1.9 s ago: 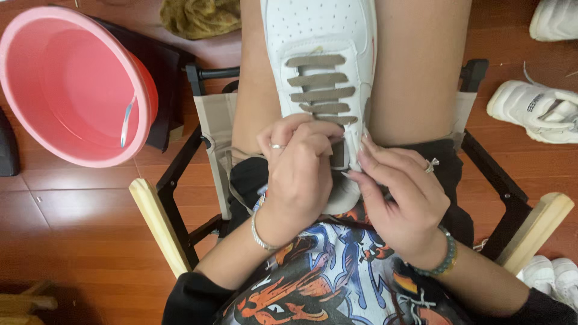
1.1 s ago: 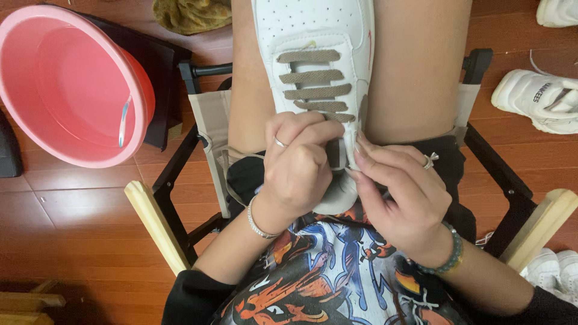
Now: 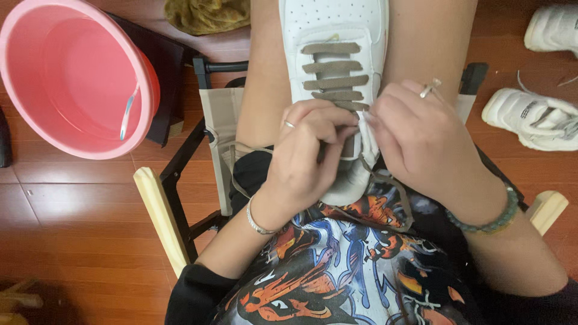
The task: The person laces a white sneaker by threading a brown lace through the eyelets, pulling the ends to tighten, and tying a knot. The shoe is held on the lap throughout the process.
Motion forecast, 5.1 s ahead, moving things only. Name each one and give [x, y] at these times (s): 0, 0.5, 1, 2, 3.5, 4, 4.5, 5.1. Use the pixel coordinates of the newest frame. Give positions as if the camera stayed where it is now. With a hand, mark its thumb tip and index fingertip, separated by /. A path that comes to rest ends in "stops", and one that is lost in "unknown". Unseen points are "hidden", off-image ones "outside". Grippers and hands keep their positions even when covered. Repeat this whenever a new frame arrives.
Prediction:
white sneaker: [336, 77] [340, 70] [381, 85] [348, 87] [382, 73] [357, 70] [339, 72] [339, 65]
brown shoelace: [337, 95] [346, 94] [374, 125] [374, 159] [374, 101] [344, 86] [349, 90] [346, 82]
left hand: [348, 128]/[334, 129] [393, 207]/[416, 182] [402, 310]/[422, 303] [383, 53]/[399, 35] outside/[331, 312] [307, 139]/[291, 98] [308, 171]/[298, 131] [358, 139]/[356, 111]
right hand: [377, 121]/[387, 123] [482, 202]/[478, 189] [390, 222]/[381, 192] [425, 302]/[427, 307] [398, 152]/[383, 145] [338, 158]/[387, 88] [398, 130]/[403, 113] [317, 243]/[311, 226]

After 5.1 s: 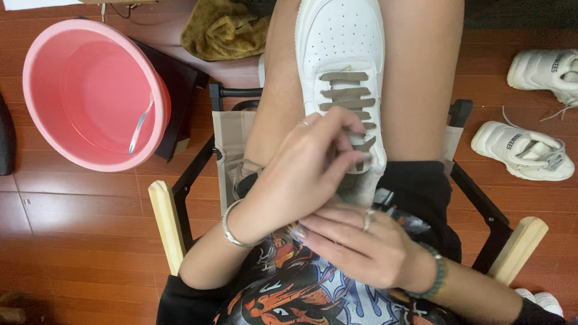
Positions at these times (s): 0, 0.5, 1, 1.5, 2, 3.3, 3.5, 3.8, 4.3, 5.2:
brown shoelace: [350, 105] [347, 118] [350, 125] [349, 114] [340, 106] [345, 117] [347, 113] [346, 105] stops
left hand: [359, 153]/[358, 129] [311, 149]/[323, 122] [320, 159]/[326, 153] [342, 155]/[345, 139] [360, 160]/[363, 163] [322, 161]/[325, 152] [322, 137]/[329, 129] [316, 130]/[320, 122] [319, 130]/[316, 118] [323, 131]/[315, 118]
right hand: [318, 249]/[314, 231] [362, 150]/[360, 147] [438, 103]/[417, 127] [460, 109]/[450, 132] [356, 155]/[357, 130] [397, 113]/[402, 137] [396, 100]/[386, 104] [378, 128]/[379, 102] [357, 157]/[367, 130] [344, 153]/[341, 132]

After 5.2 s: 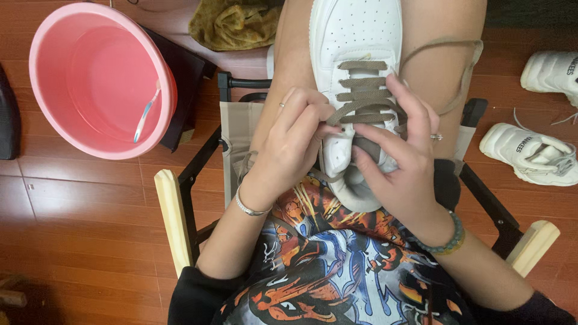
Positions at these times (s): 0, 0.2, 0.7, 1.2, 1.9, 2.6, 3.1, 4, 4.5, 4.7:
brown shoelace: [365, 101] [364, 102] [366, 100] [363, 99] [367, 107] [366, 109] stops
left hand: [337, 128]/[330, 114] [334, 127]/[331, 113] [339, 122]/[332, 112] [339, 136]/[332, 129] [350, 159]/[348, 108] [344, 156]/[354, 113] [344, 155]/[349, 106] [338, 152]/[350, 109] stops
right hand: [356, 151]/[355, 129] [356, 152]/[355, 129] [355, 152]/[356, 129] [354, 140]/[353, 129] [391, 203]/[375, 197] [399, 292]/[402, 292] [353, 168]/[363, 150] [383, 296]/[383, 285] [362, 204]/[364, 187] [348, 166]/[356, 152]

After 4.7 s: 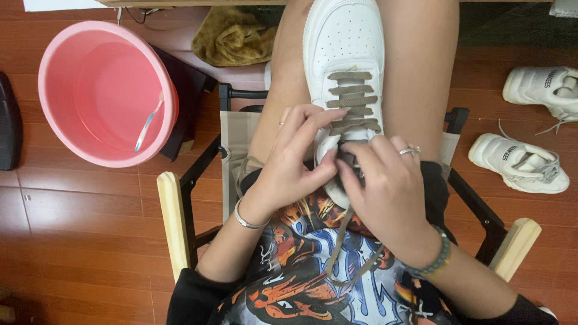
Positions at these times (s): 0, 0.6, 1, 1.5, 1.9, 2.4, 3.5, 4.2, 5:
left hand: [331, 154]/[340, 112] [332, 152]/[342, 110] [333, 157]/[345, 115] [332, 191]/[316, 178] [347, 255]/[340, 243] [331, 246]/[327, 237] [353, 225]/[352, 215] [340, 208]/[347, 186] [345, 167]/[327, 131]
right hand: [342, 165]/[350, 151] [352, 170]/[353, 163] [354, 199]/[352, 191] [356, 210]/[361, 200] [358, 219]/[344, 200] [356, 245]/[357, 228] [394, 193]/[384, 176] [366, 209]/[368, 204] [372, 199]/[363, 185]

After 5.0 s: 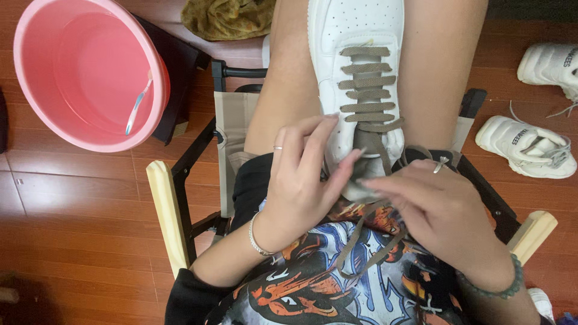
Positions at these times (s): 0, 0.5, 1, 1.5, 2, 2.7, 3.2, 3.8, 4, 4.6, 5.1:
brown shoelace: [368, 101] [364, 102] [366, 99] [366, 95] [368, 95] [373, 98] [375, 96] [385, 100] [384, 102] [374, 95] [374, 97]
left hand: [352, 159]/[335, 120] [326, 147]/[329, 124] [330, 145]/[331, 125] [329, 148]/[329, 124] [342, 156]/[329, 132] [348, 160]/[337, 151] [343, 156]/[334, 143] [345, 167]/[344, 150] [347, 163]/[341, 148] [321, 145]/[323, 120] [328, 150]/[327, 128]
right hand: [380, 193]/[370, 178] [364, 203]/[366, 182] [358, 158]/[364, 156] [355, 155]/[352, 139] [360, 153]/[351, 133] [368, 151]/[362, 137] [365, 144]/[359, 134] [373, 150]/[368, 143] [372, 146]/[366, 139] [367, 132]/[365, 125] [363, 141]/[360, 137]

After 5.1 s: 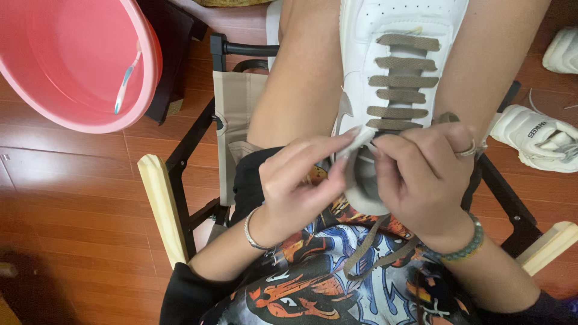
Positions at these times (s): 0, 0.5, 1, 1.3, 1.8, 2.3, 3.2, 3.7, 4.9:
brown shoelace: [402, 97] [401, 94] [399, 99] [401, 99] [402, 98] [406, 97] [406, 95] [409, 97] [394, 107]
left hand: [343, 156]/[345, 133] [356, 164]/[352, 146] [366, 173]/[348, 168] [359, 174]/[352, 169] [350, 180]/[356, 171] [349, 180]/[357, 169] [354, 181]/[349, 163] [360, 171]/[343, 145] [347, 140]/[339, 145]
right hand: [383, 147]/[382, 144] [384, 145]/[380, 142] [379, 138]/[385, 136] [387, 149]/[388, 141] [387, 147]/[382, 137] [395, 139]/[392, 135] [386, 143]/[384, 143] [395, 138]/[392, 139] [367, 184]/[406, 143]

